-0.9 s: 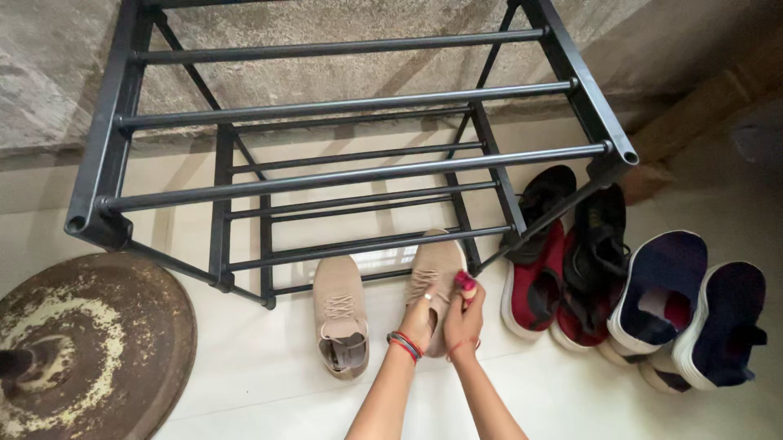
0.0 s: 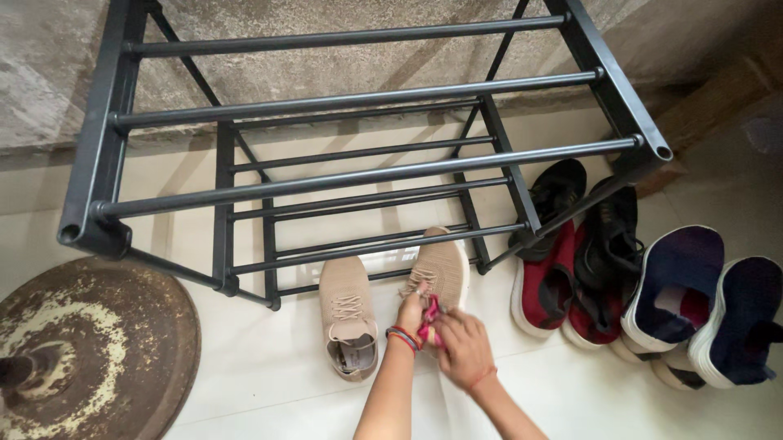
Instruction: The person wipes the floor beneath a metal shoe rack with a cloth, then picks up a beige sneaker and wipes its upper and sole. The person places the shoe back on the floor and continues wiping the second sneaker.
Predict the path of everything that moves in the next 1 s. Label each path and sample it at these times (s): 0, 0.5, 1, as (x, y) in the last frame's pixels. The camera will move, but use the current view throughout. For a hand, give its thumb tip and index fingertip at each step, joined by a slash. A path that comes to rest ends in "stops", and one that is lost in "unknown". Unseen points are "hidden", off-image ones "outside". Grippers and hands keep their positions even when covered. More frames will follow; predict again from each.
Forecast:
pink cloth: (429, 318) (443, 300) (454, 229)
right hand: (441, 343)/(435, 323) (456, 329)/(447, 311) (463, 256)/(455, 236)

